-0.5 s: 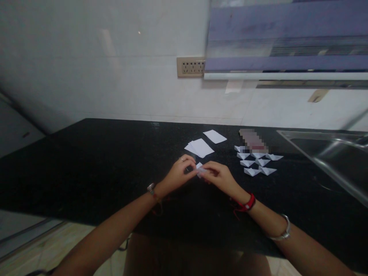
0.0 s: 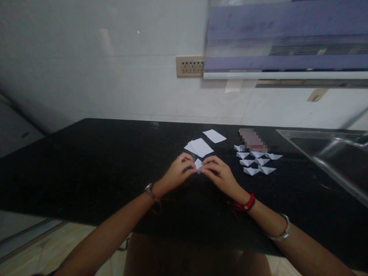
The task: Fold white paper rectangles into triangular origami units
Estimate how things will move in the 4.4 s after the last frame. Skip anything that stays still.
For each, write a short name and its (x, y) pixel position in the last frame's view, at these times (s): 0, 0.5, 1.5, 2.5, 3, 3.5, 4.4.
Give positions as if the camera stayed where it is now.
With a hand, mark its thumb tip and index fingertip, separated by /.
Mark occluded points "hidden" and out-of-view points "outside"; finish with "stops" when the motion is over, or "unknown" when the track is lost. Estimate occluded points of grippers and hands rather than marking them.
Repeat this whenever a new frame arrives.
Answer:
folded white paper: (198, 166) (201, 168) (198, 172) (200, 177) (200, 174) (200, 172) (200, 177)
left hand: (196, 169)/(196, 170) (196, 171)/(197, 165) (198, 172)/(197, 170) (201, 178)/(199, 174) (200, 180)/(197, 169) (199, 172)/(196, 171) (198, 172)/(195, 176)

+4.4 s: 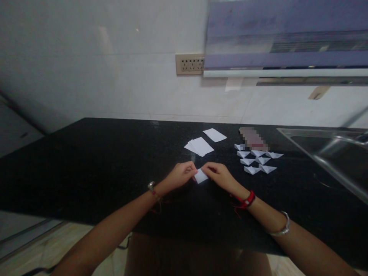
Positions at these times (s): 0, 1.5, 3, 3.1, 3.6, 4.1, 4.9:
folded white paper: (201, 176) (200, 167) (198, 167) (198, 168) (200, 176) stops
left hand: (198, 171)/(196, 175) (198, 170)/(195, 168) (199, 173)/(197, 170) (199, 174)/(198, 170) (199, 172)/(197, 177) (197, 173)/(198, 165) (199, 176)/(200, 178)
right hand: (203, 169)/(202, 174) (204, 172)/(202, 168) (201, 174)/(199, 160) (202, 174)/(199, 161) (202, 171)/(203, 176) (204, 173)/(204, 172) (203, 176)/(200, 179)

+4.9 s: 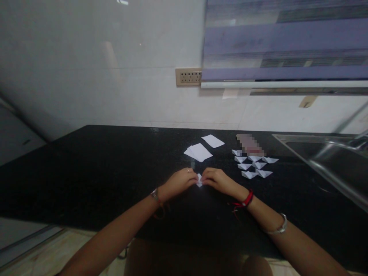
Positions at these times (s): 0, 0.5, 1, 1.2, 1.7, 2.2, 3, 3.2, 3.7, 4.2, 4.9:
left hand: (198, 181)/(199, 183) (196, 179)/(195, 180) (194, 175)/(193, 177) (194, 176)/(192, 177) (195, 177)/(195, 176) (194, 176)/(194, 175) (190, 182)/(200, 178) (190, 184)/(199, 181) (189, 185)/(198, 182) (188, 172)/(190, 172) (195, 180)/(199, 179)
right hand: (202, 181)/(200, 184) (203, 180)/(202, 183) (205, 174)/(205, 179) (206, 175)/(206, 179) (205, 175)/(206, 179) (204, 175)/(205, 176) (207, 180)/(204, 182) (207, 182)/(205, 182) (211, 185)/(205, 185) (208, 182)/(204, 183) (207, 181)/(202, 181)

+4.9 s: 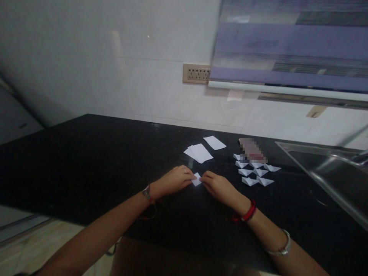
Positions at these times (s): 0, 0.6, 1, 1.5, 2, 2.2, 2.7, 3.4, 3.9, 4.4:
left hand: (193, 182)/(196, 181) (188, 181)/(197, 181) (186, 180)/(196, 181) (184, 179)/(194, 181) (180, 176)/(191, 179) (180, 175)/(189, 180) (190, 181)/(194, 180) (193, 177)/(192, 179) (190, 178)/(191, 180) (188, 179)/(188, 181)

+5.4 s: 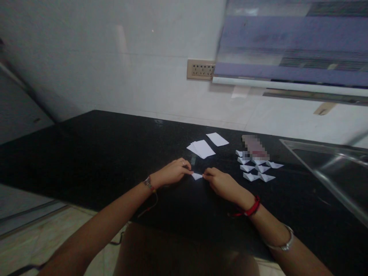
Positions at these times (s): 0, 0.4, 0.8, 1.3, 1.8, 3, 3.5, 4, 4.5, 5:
folded white paper: (197, 176) (195, 176) (196, 177) (196, 177) (196, 177) (195, 177) (197, 167) (201, 165) (200, 168) (198, 166)
left hand: (185, 172)/(193, 176) (186, 174)/(193, 176) (187, 177)/(194, 177) (187, 176)/(195, 177) (185, 175)/(195, 176) (192, 176)/(193, 175) (193, 168)/(195, 166) (199, 170)/(200, 165) (200, 174)/(201, 169) (197, 169)/(199, 163)
right hand: (209, 179)/(204, 180) (206, 179)/(196, 177) (207, 179)/(200, 180) (207, 180)/(199, 178) (209, 180)/(204, 180) (201, 177)/(198, 178) (203, 171)/(199, 168) (203, 168)/(201, 162) (202, 170)/(200, 164) (204, 170)/(197, 165)

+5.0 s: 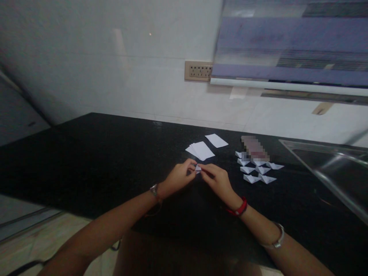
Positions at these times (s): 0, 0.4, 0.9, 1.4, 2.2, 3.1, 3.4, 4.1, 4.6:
left hand: (197, 172)/(198, 166) (196, 170)/(197, 167) (196, 171)/(197, 166) (194, 172)/(197, 172) (201, 174)/(199, 172) (199, 173)/(198, 174) (199, 173)/(198, 175) (198, 172)/(196, 173) (199, 174)/(196, 171)
right hand: (203, 173)/(196, 167) (205, 171)/(200, 168) (206, 169)/(201, 168) (201, 172)/(201, 169) (202, 172)/(201, 173) (204, 171)/(203, 172) (203, 171)/(203, 174) (201, 174)/(200, 175) (200, 175)/(198, 171)

